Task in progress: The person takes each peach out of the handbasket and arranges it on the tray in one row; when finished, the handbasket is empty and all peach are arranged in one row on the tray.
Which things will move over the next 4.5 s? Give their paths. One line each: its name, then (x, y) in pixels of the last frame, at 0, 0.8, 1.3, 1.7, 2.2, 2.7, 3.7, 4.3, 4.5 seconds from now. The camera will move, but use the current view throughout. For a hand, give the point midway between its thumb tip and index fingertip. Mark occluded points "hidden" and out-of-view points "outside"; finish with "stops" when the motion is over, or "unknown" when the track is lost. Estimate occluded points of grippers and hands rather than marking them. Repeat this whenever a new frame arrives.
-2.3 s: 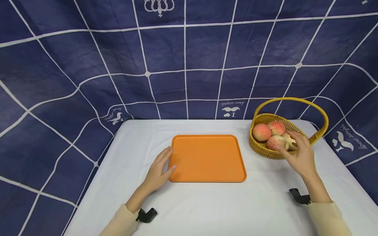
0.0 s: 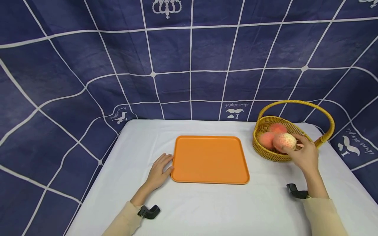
pink and yellow peach: (285, 142) (233, 135) (202, 139) (187, 146) (182, 150) (182, 151) (182, 151) (185, 151) (185, 151)
right hand: (289, 141) (236, 135) (202, 139) (186, 145) (181, 149) (180, 150) (177, 150) (179, 151) (180, 151)

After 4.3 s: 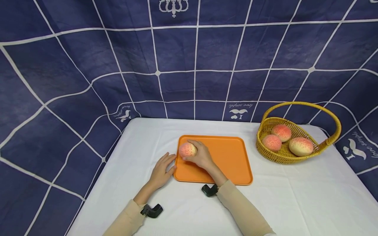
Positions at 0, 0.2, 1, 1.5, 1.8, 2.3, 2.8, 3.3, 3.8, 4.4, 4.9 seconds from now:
pink speckled peach: (272, 143) (272, 143) (272, 143) (272, 143) (272, 143) (272, 143) (272, 142) (272, 142) (275, 137) (267, 137) (233, 141)
right hand: (183, 150) (184, 150) (182, 152) (186, 148) (204, 148) (274, 138) (275, 138) (273, 140) (277, 135) (269, 135) (231, 140)

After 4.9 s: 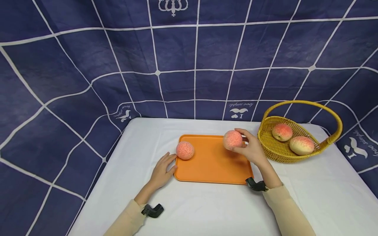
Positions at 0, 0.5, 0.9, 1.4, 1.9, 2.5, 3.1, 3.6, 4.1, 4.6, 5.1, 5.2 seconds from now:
pink speckled peach: (233, 140) (211, 148) (204, 151) stops
reddish peach: (282, 132) (282, 132) (282, 132) (282, 132) (282, 132) (282, 132) (282, 132) (282, 132) (282, 131) (275, 129) (276, 129) (278, 129)
right hand: (232, 140) (209, 148) (202, 150) (200, 151) (200, 151) (210, 147) (268, 132) (288, 121) (284, 123) (278, 126) (281, 127) (282, 126)

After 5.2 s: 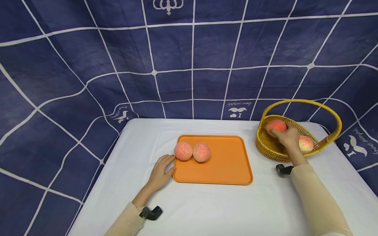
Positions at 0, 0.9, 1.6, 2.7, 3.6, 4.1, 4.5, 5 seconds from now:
reddish peach: (276, 128) (259, 136) (226, 147) (220, 152) stops
right hand: (281, 125) (261, 136) (227, 148) (218, 153) (218, 153) (218, 153) (218, 153) (228, 150)

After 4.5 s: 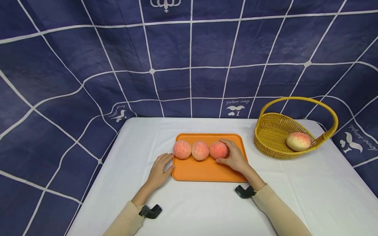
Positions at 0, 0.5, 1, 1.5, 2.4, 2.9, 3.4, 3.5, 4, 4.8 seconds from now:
large pale yellow-pink peach: (298, 142) (298, 142) (298, 142) (299, 141) (290, 139) (290, 136) (286, 135) (283, 135) (256, 140) (242, 147)
right hand: (216, 151) (227, 148) (287, 129) (303, 131) (293, 137) (295, 133) (290, 133) (285, 133) (257, 139) (242, 147)

